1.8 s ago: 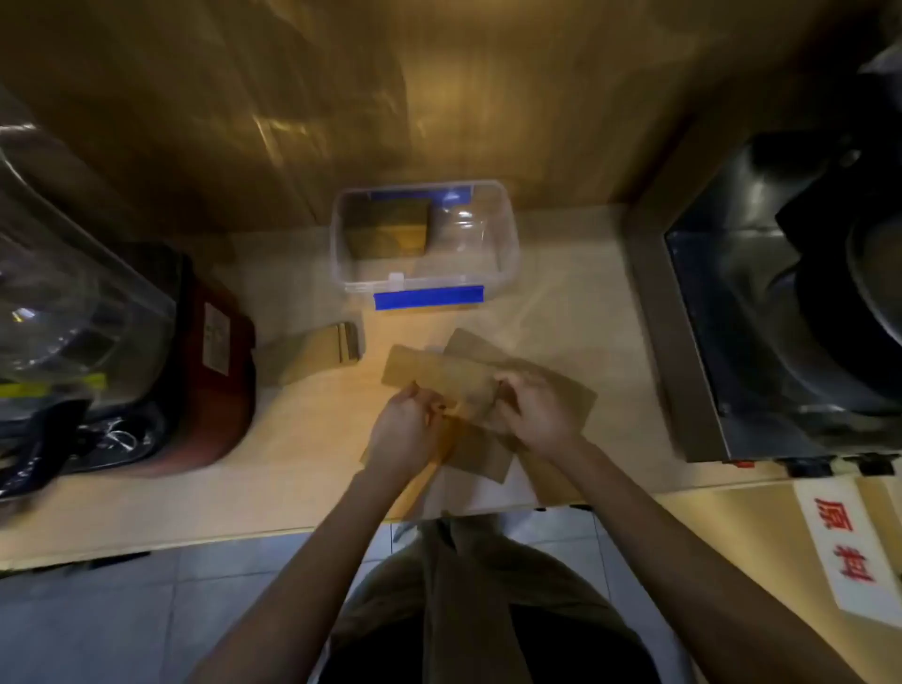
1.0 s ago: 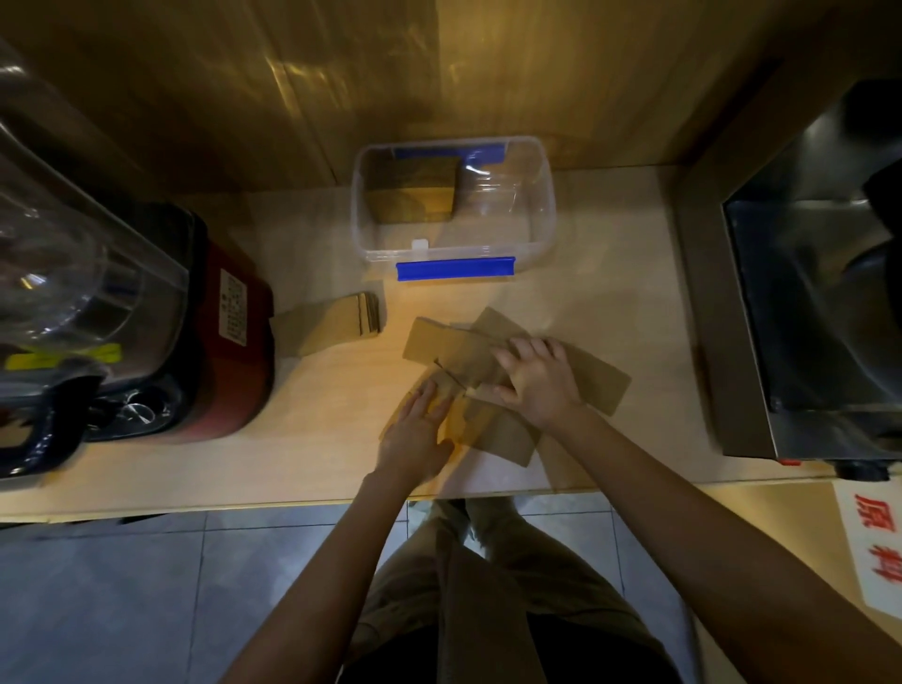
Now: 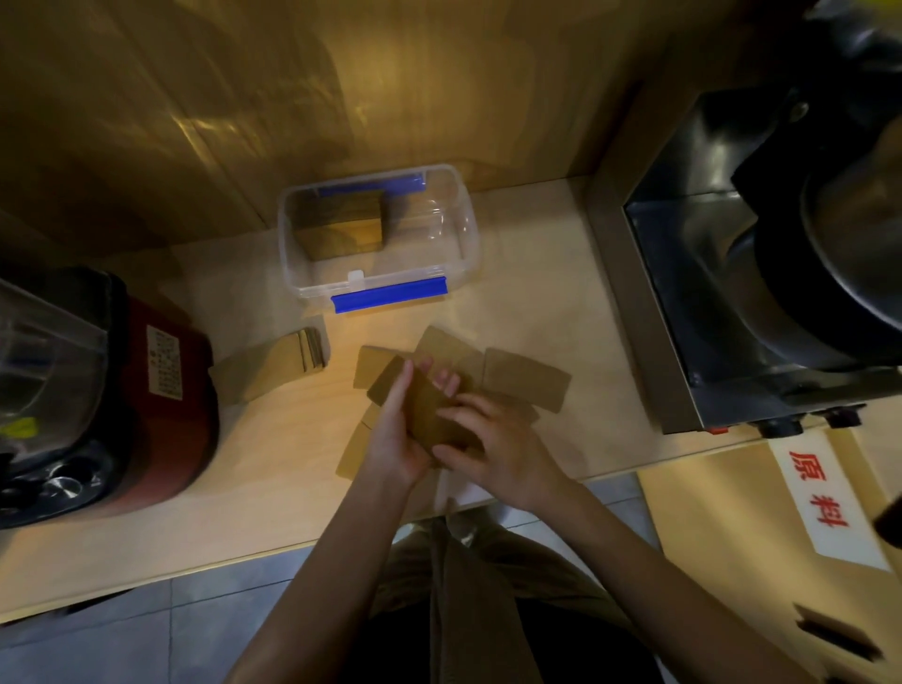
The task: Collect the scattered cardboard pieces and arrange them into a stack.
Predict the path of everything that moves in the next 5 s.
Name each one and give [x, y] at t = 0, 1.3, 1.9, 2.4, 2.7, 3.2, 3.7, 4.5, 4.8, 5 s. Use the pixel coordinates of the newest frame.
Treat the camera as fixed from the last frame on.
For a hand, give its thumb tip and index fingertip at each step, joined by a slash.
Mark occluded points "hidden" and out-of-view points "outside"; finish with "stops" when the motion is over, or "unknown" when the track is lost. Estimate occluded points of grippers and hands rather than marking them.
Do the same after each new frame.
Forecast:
brown cardboard sleeve bundle: [420, 406] [391, 417] [381, 419] [371, 422] [362, 428] [343, 479] [328, 515] [355, 477] [377, 453] [385, 441]
brown cardboard sleeve: [454, 360] [450, 356] [449, 360] [387, 372] hidden hidden hidden hidden hidden hidden
brown cardboard sleeve: [365, 437] [365, 437] [365, 437] [365, 437] [365, 437] [365, 437] [364, 446] [396, 421] [381, 431] hidden
left hand: [416, 359]/[438, 362] [382, 366]/[410, 370] [356, 367]/[395, 369] [334, 376]/[389, 361] [332, 395]/[368, 384] [318, 430]/[338, 431] [290, 470]/[324, 467] [324, 433]/[359, 426] [357, 409]/[398, 398] [375, 402]/[401, 402]
right hand: [434, 444]/[433, 412] [458, 387]/[470, 357] [458, 394]/[469, 358] [396, 421]/[406, 373] [371, 469]/[375, 416] [381, 452]/[372, 447] [390, 437]/[349, 422] [398, 428]/[418, 408] [386, 456]/[399, 428] [384, 462]/[394, 431]

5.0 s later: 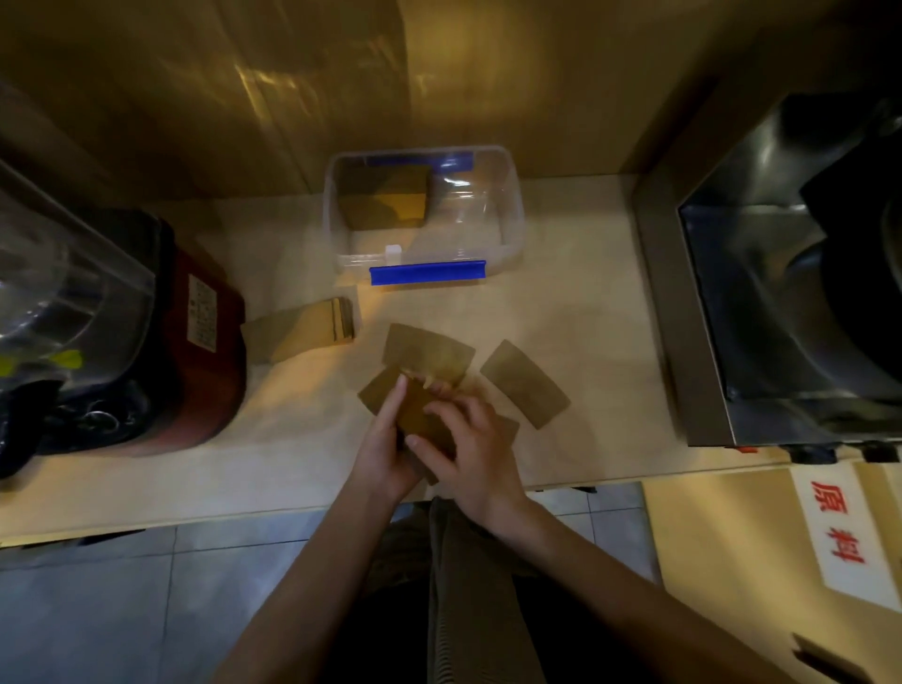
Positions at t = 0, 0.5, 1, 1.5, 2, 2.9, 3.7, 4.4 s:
brown cardboard sleeve bundle: [414, 416] [409, 430] [426, 425] [426, 411] [423, 398] [393, 390] [390, 393] [393, 402]
brown cardboard sleeve: [502, 427] [471, 420] [501, 389] [522, 379] [459, 346] hidden hidden hidden
brown cardboard sleeve: [524, 384] [524, 384] [524, 384] [527, 381] [465, 352] hidden hidden hidden
left hand: [410, 375]/[433, 380] [386, 374]/[417, 386] [411, 370]/[441, 384] [415, 361]/[441, 370] [393, 342]/[437, 351] [386, 350]/[404, 352] [377, 351]/[398, 352] [395, 373]/[420, 366]
right hand: [412, 436]/[422, 408] [474, 465]/[468, 419] [509, 427]/[519, 391] [529, 416]/[542, 385] [459, 384]/[474, 359] [419, 365]/[414, 371] [444, 379]/[454, 348] [399, 423]/[403, 391]

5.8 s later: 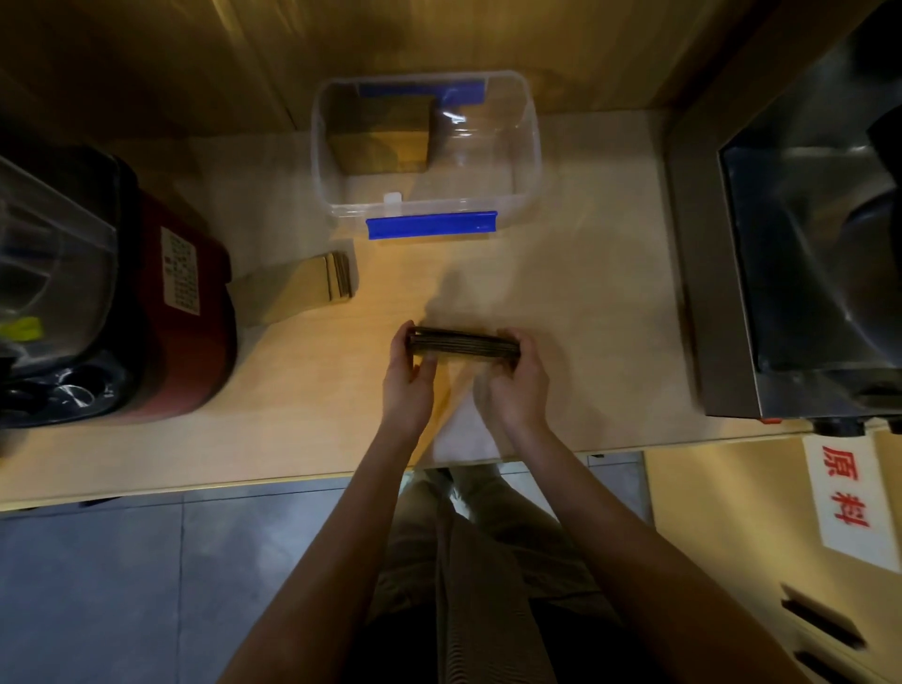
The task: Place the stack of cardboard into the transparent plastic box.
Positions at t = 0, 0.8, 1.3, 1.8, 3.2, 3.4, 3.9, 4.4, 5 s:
brown cardboard sleeve bundle: [462, 344] [444, 342] [436, 338] [309, 295] [295, 289] [298, 292] [371, 327] [433, 347] [435, 340]
left hand: [432, 352]/[412, 319] [404, 344]/[390, 317] [386, 355]/[389, 331] [251, 310]/[259, 318] [270, 305]/[241, 302] [274, 309]/[252, 305] [341, 353]/[324, 312] [410, 374]/[384, 317] [418, 371]/[381, 321]
right hand: [502, 363]/[503, 328] [484, 351]/[494, 315] [476, 344]/[478, 342] [345, 286]/[353, 281] [317, 277]/[319, 270] [328, 285]/[320, 279] [408, 340]/[406, 315] [461, 365]/[477, 317] [453, 361]/[480, 309]

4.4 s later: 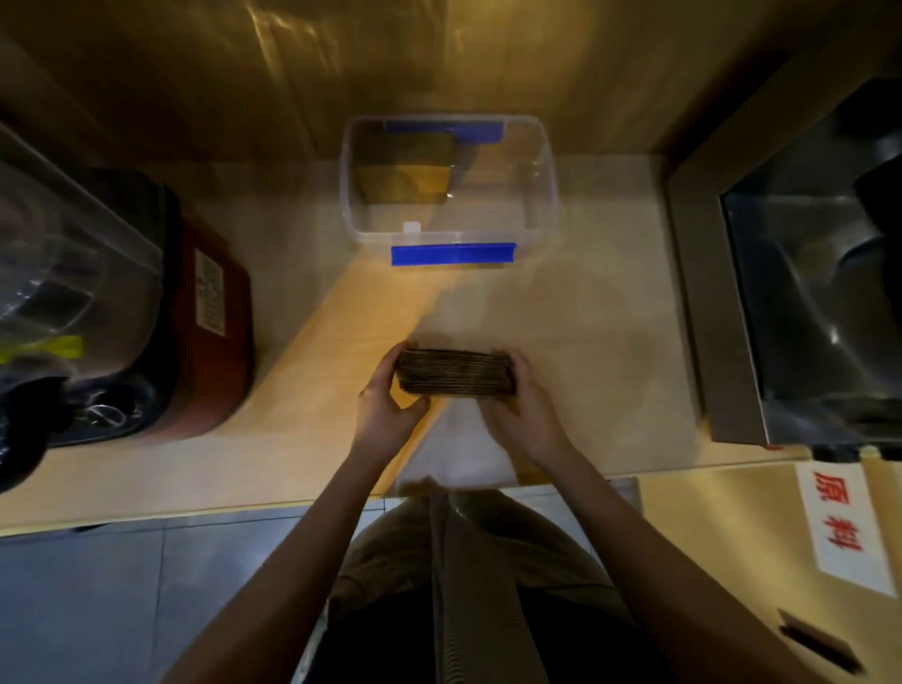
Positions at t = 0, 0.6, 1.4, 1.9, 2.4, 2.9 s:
brown cardboard sleeve bundle: [454, 372] [455, 365] [448, 355] [427, 196] [411, 187] [412, 188]
left hand: [431, 398]/[406, 341] [438, 396]/[403, 346] [408, 380]/[402, 348] [381, 224]/[368, 179] [372, 205]/[351, 145] [369, 209]/[353, 145]
right hand: [482, 390]/[497, 344] [473, 386]/[498, 336] [479, 372]/[478, 339] [463, 222]/[465, 180] [435, 209]/[442, 178] [428, 206]/[435, 185]

